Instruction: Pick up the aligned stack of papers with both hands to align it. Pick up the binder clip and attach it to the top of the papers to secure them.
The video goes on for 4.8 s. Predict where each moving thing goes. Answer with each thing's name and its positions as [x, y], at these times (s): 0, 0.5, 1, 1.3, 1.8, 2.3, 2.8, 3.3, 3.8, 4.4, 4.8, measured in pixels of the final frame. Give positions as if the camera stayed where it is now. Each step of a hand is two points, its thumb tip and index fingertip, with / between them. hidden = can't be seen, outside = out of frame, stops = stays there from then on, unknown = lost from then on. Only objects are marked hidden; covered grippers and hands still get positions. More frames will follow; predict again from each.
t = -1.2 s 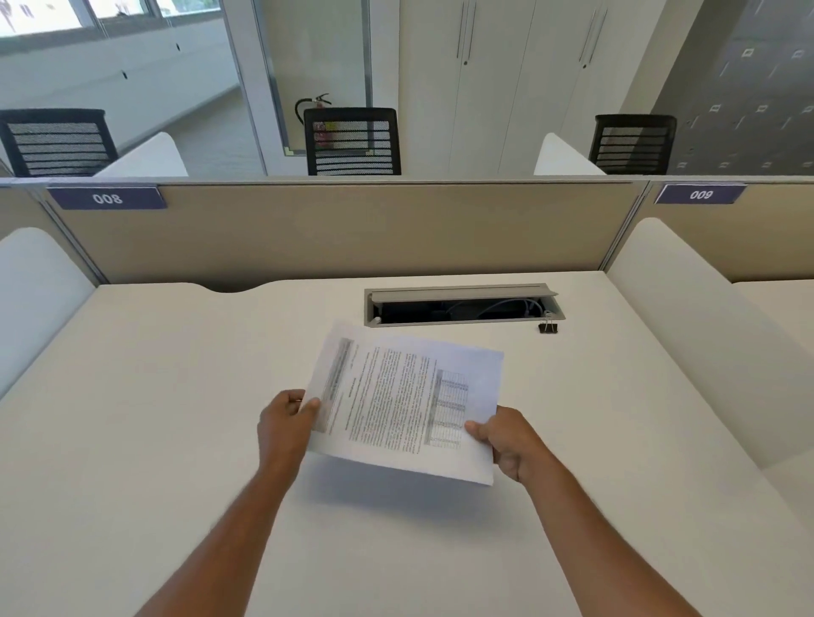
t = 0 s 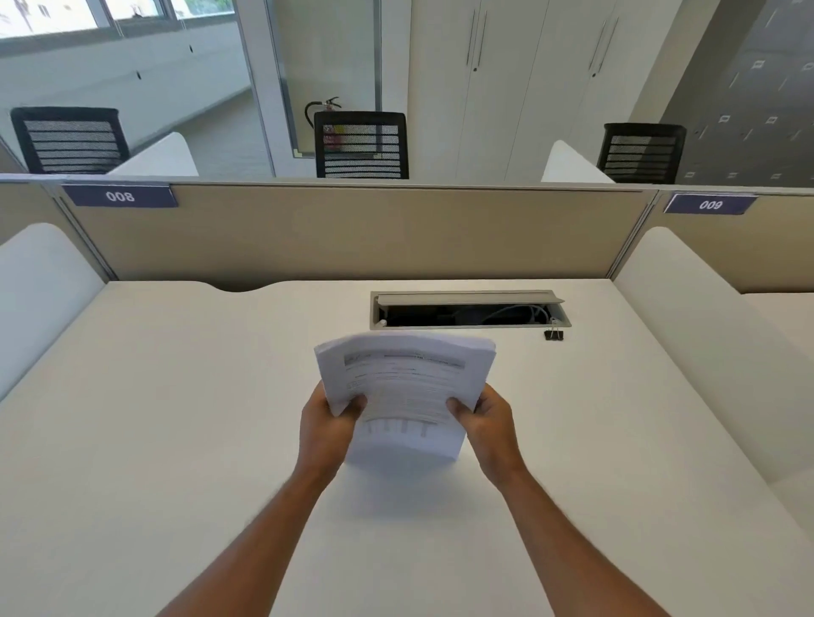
stack of printed papers: [404, 394] [406, 394] [403, 392] [407, 412] [411, 425] [427, 421] [442, 414] [446, 413] [439, 410] [434, 415] [429, 436]
black binder clip: [553, 335] [553, 335] [553, 335] [553, 335] [553, 335] [553, 335] [553, 335] [553, 335] [547, 333] [531, 361] [507, 367]
left hand: [360, 399]/[358, 382] [358, 408]/[358, 391] [358, 417]/[358, 402] [365, 437]/[367, 424] [348, 395]/[362, 397] [370, 380]/[382, 377] [391, 375]/[401, 371] [399, 373]/[409, 370] [391, 376]/[400, 371] [386, 379]/[396, 374] [378, 393]/[390, 387]
right hand: [449, 400]/[447, 384] [443, 406]/[441, 385] [446, 408]/[439, 388] [453, 414]/[444, 401] [458, 426]/[447, 414] [472, 420]/[461, 409] [487, 412]/[476, 404] [534, 357]/[532, 348] [554, 332]/[551, 327] [545, 355]/[542, 358] [519, 369]/[517, 365]

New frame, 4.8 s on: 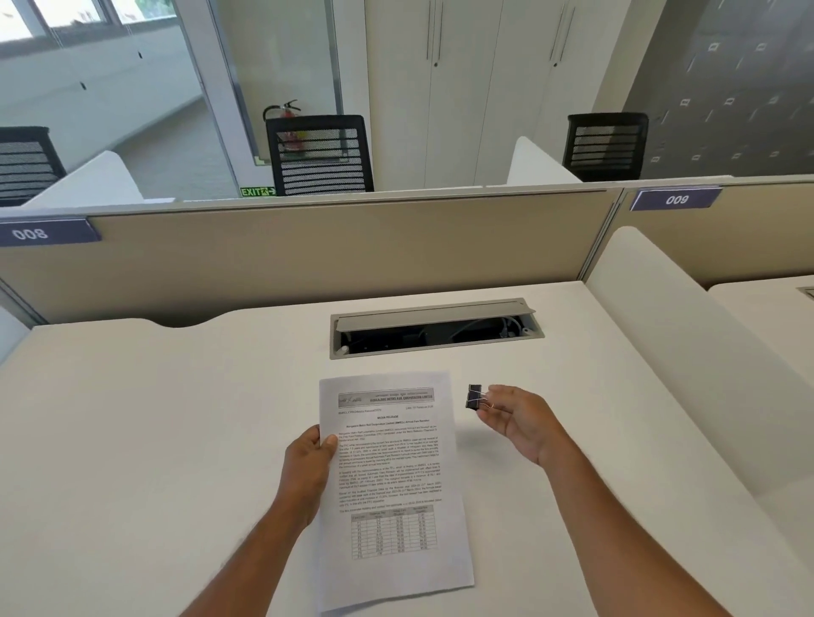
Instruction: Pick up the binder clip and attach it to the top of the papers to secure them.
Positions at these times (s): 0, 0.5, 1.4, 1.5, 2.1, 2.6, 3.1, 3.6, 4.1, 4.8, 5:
stack of printed papers: [392, 486] [370, 505] [357, 505] [357, 506] [349, 504] [364, 495] [361, 497] [362, 515] [361, 456] [302, 411] [293, 385]
black binder clip: [474, 397] [416, 369] [334, 395] [330, 397] [315, 399] [290, 381] [284, 415] [304, 465] [314, 345] [255, 352] [253, 335]
left hand: [333, 441]/[346, 433] [316, 459]/[324, 426] [297, 467]/[310, 427] [297, 466]/[311, 426] [291, 464]/[303, 424] [286, 454]/[285, 419] [282, 434]/[290, 416] [296, 470]/[305, 457] [306, 502]/[311, 476] [252, 465]/[259, 440] [236, 454]/[243, 434]
right hand: [487, 400]/[485, 394] [436, 371]/[425, 346] [377, 380]/[340, 383] [371, 382]/[338, 388] [337, 403]/[301, 342] [407, 437]/[408, 410] [416, 453]/[402, 433] [429, 450]/[414, 442] [413, 420]/[409, 400] [361, 461]/[349, 439] [344, 432]/[337, 411]

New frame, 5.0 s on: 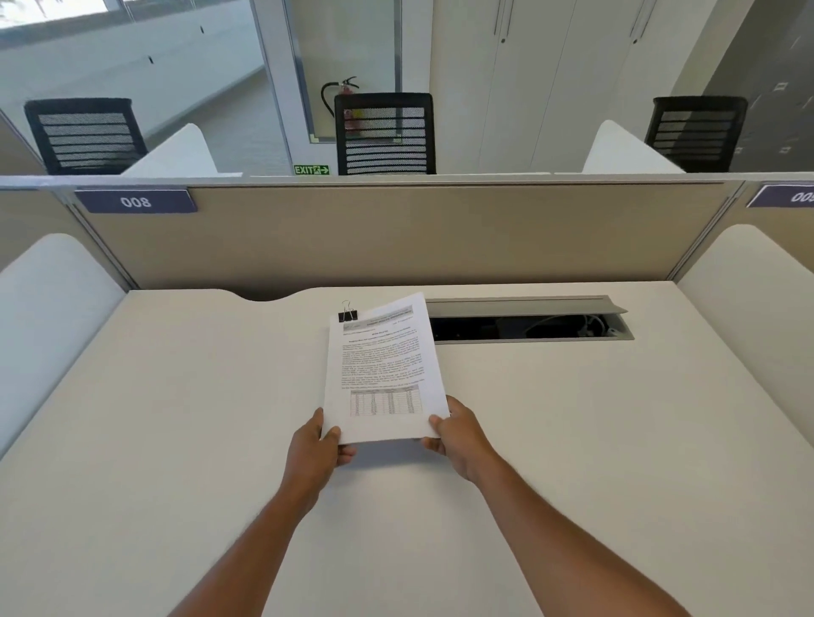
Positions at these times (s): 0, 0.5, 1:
stack of printed papers: [383, 369] [366, 342] [358, 336]
black binder clip: [347, 315] [339, 287] [334, 282]
left hand: [329, 432]/[333, 412] [314, 401]/[310, 390] [302, 393]/[302, 380]
right hand: [435, 421]/[425, 399] [410, 387]/[405, 373] [398, 383]/[401, 372]

